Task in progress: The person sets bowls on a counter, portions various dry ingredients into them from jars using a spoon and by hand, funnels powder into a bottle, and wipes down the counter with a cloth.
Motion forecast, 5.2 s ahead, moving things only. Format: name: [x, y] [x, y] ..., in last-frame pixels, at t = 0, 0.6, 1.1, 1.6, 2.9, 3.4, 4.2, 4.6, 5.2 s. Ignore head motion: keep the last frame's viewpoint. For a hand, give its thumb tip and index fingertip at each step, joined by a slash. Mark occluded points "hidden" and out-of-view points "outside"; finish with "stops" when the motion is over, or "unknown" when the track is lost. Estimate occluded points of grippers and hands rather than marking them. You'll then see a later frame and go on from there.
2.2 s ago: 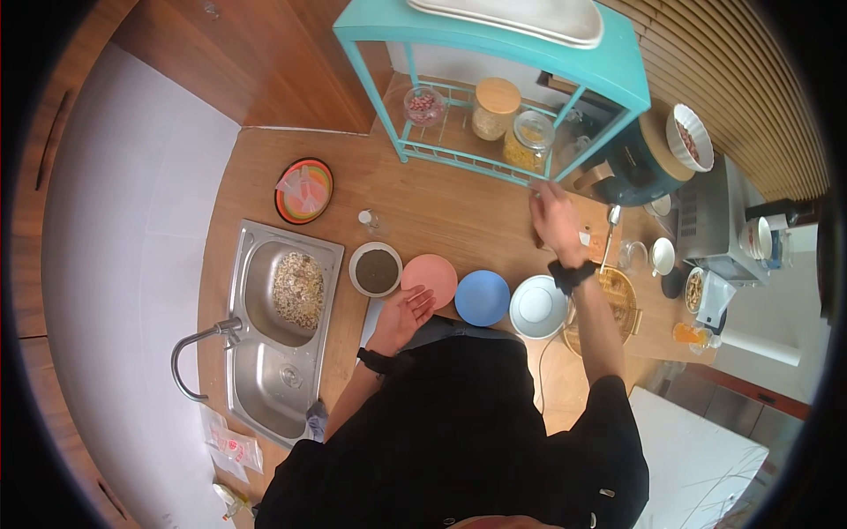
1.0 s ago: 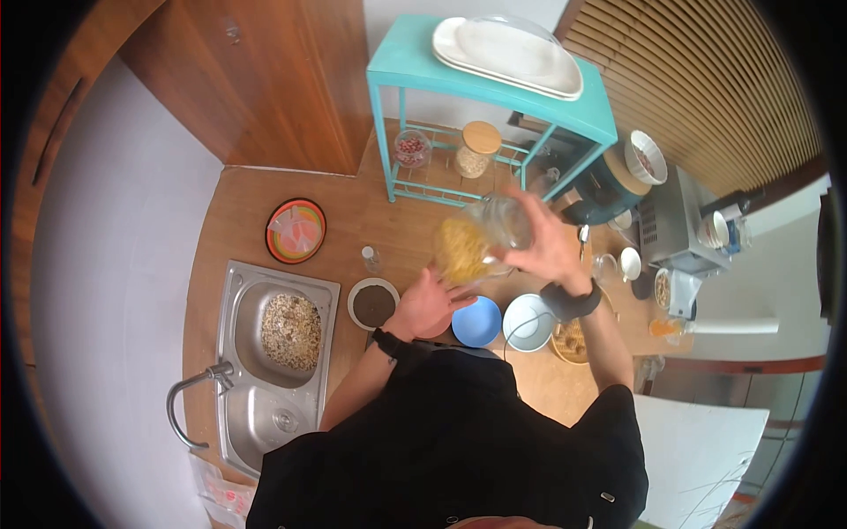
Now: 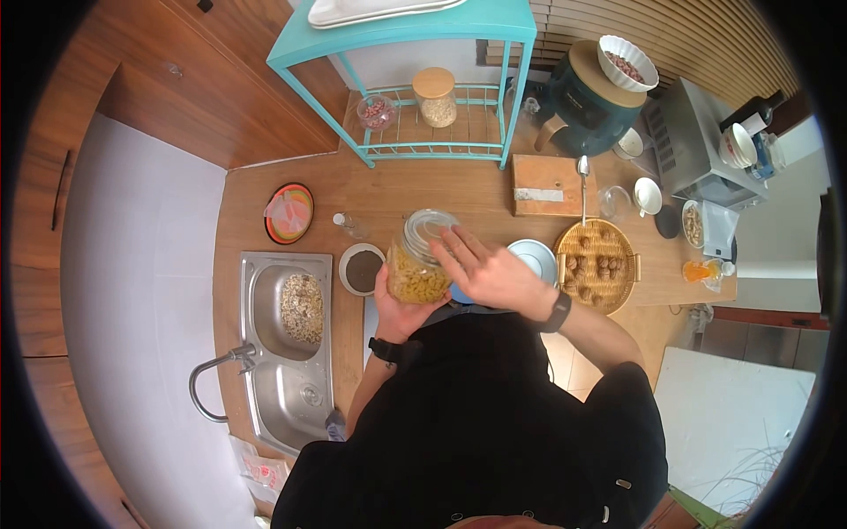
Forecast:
glass clip-top pasta jar: [423, 258] [452, 284] [448, 274] [460, 287] [468, 312] [418, 324] [389, 320] [413, 310] [422, 313]
long metal spoon: [584, 190] [584, 190] [584, 190] [584, 190] [584, 190] [584, 190] [594, 191] [508, 251] [451, 306]
left hand: [384, 264]/[420, 249] [401, 288]/[435, 274] [396, 288]/[429, 271] [404, 294]/[435, 278] [426, 306]/[450, 291] [384, 305]/[420, 280] [358, 314]/[388, 292] [372, 311]/[395, 291] [386, 311]/[406, 295]
right hand: [462, 274]/[446, 238] [493, 263]/[488, 237] [507, 288]/[499, 273] [522, 250]/[498, 247] [474, 237]/[463, 237] [586, 202]/[598, 192] [580, 210]/[588, 216] [549, 262]/[545, 268] [468, 308]/[473, 308]

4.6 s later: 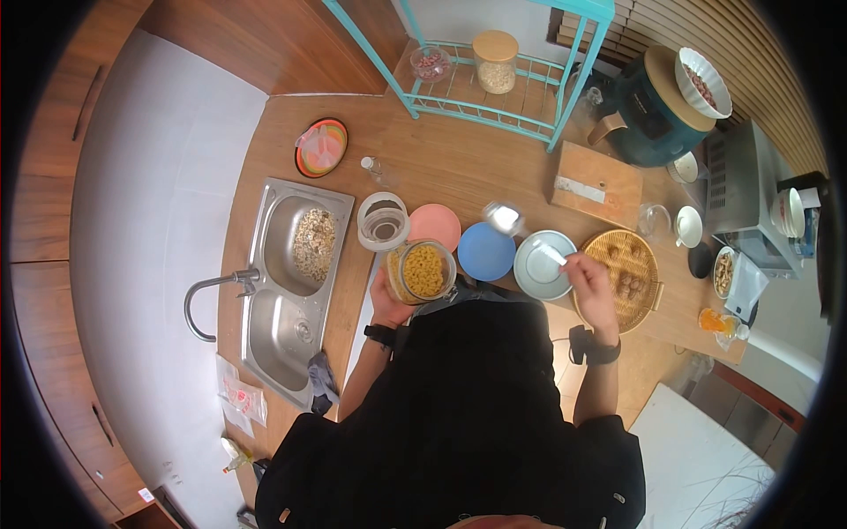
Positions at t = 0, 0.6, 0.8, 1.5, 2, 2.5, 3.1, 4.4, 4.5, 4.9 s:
glass clip-top pasta jar: [420, 272] [428, 278] [427, 282] [485, 257] [499, 261] [496, 257] [507, 259] [515, 259] stops
long metal spoon: [532, 239] [459, 282] [449, 292] [541, 283] [576, 287] [595, 284] [550, 288] [560, 290] [558, 289] [580, 291]
left hand: [378, 264]/[407, 249] [391, 268]/[416, 255] [394, 271]/[416, 260] [464, 237]/[484, 237] [478, 239]/[500, 242] [476, 238]/[495, 240] [492, 238]/[507, 242] [498, 238]/[511, 241] stops
right hand: [571, 263]/[566, 268] [473, 288]/[479, 288] [469, 286]/[467, 289] [556, 288]/[549, 290] [587, 304]/[579, 304] [596, 303]/[595, 300] [554, 286]/[548, 290] [559, 290]/[558, 293] [558, 289]/[555, 292] [582, 296]/[575, 296]

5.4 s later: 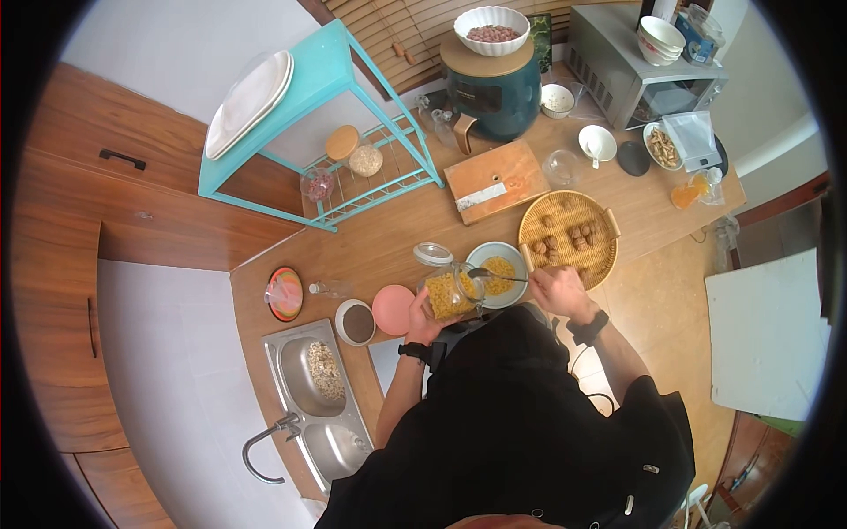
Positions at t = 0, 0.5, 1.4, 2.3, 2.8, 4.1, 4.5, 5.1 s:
long metal spoon: [503, 276] [488, 288] [485, 288] [495, 274] [490, 287] [511, 271] [496, 276] [498, 275]
right hand: [535, 279]/[541, 282] [505, 284]/[505, 285] [501, 289]/[507, 288] [521, 281]/[530, 281] [509, 281]/[509, 280] [532, 269]/[533, 270] [516, 282]/[524, 282] [519, 271]/[519, 272]

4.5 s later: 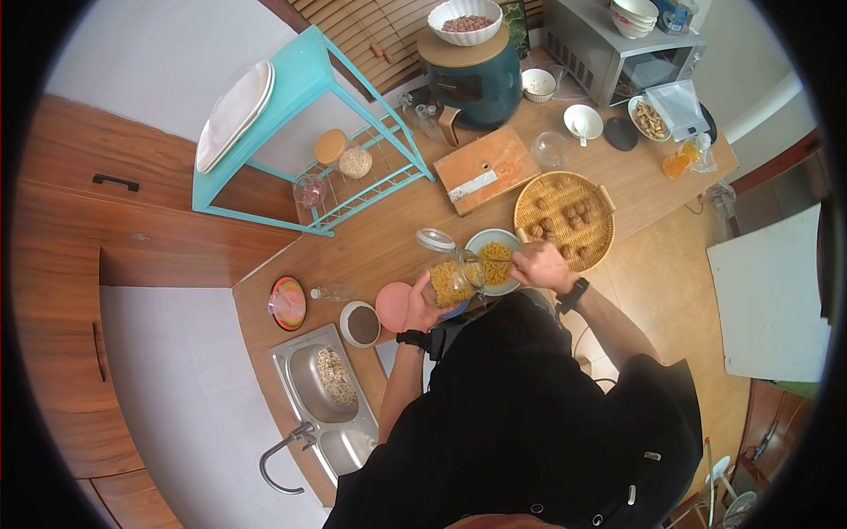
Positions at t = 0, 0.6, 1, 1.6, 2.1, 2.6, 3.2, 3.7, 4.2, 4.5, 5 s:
long metal spoon: [495, 261] [497, 261] [509, 252] [470, 256] [474, 266] [496, 253] [483, 256] [493, 258] [499, 250] [480, 264] [507, 247]
right hand: [515, 265]/[523, 264] [517, 255]/[517, 255] [536, 251]/[540, 251] [486, 252]/[485, 248] [486, 247]/[484, 252] [513, 235]/[506, 242] [496, 253]/[496, 251] [506, 241]/[499, 249] [512, 250]/[512, 248] [488, 253]/[487, 258] [527, 229]/[520, 235]

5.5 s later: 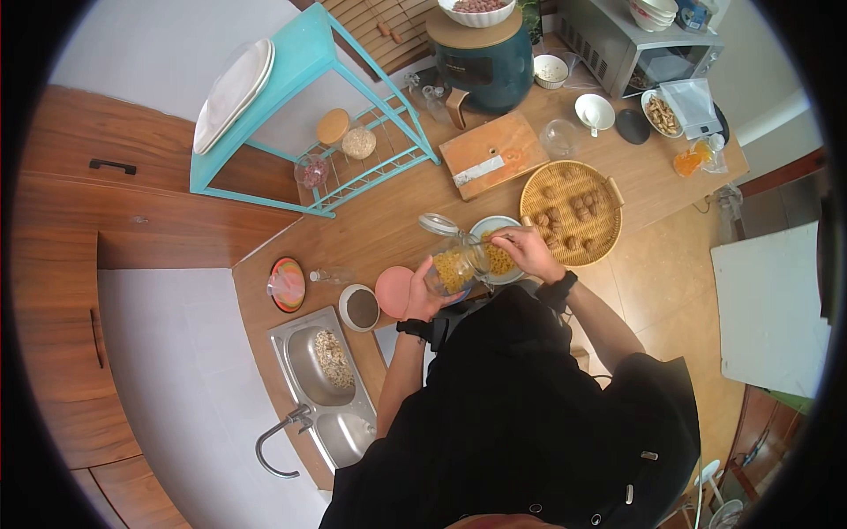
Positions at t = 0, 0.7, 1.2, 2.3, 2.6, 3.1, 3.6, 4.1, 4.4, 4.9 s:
long metal spoon: [480, 242] [521, 233] [484, 245] [486, 245] [487, 250] [523, 231] [486, 247] [506, 246] [521, 235] [491, 245]
right hand: [498, 241]/[495, 239] [540, 218]/[531, 223] [495, 241]/[492, 242] [501, 244]/[498, 242] [498, 235]/[493, 245] [542, 218]/[534, 223] [497, 242]/[494, 244] [528, 231]/[519, 237] [543, 232]/[537, 234] [501, 238]/[497, 240]

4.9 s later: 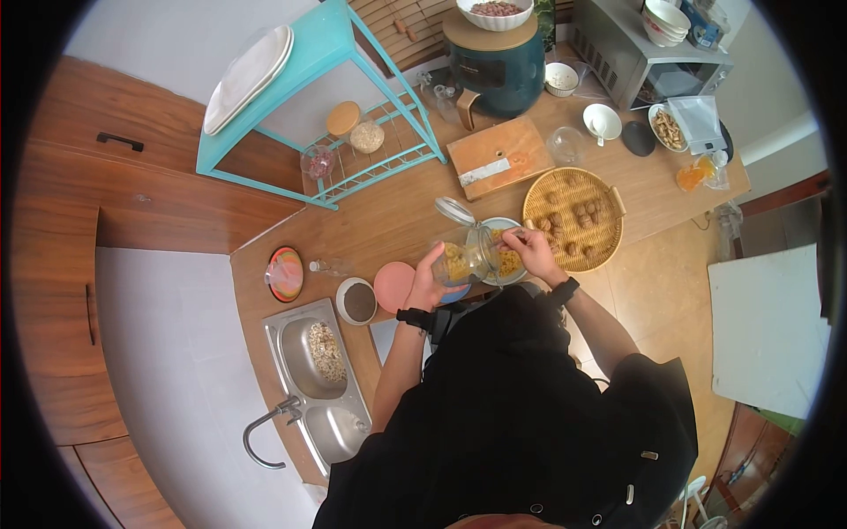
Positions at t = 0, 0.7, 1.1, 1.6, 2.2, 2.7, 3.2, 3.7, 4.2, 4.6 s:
long metal spoon: [494, 245] [530, 231] [494, 239] [499, 253] [511, 235] [493, 257] [519, 239] [497, 239] [501, 257] [527, 235]
right hand: [503, 238]/[500, 240] [551, 223]/[544, 225] [510, 242]/[508, 239] [515, 238]/[507, 244] [538, 228]/[529, 229] [505, 243]/[499, 251] [549, 224]/[541, 230] [517, 234]/[510, 234] [515, 244]/[507, 251] [553, 225]/[544, 227]

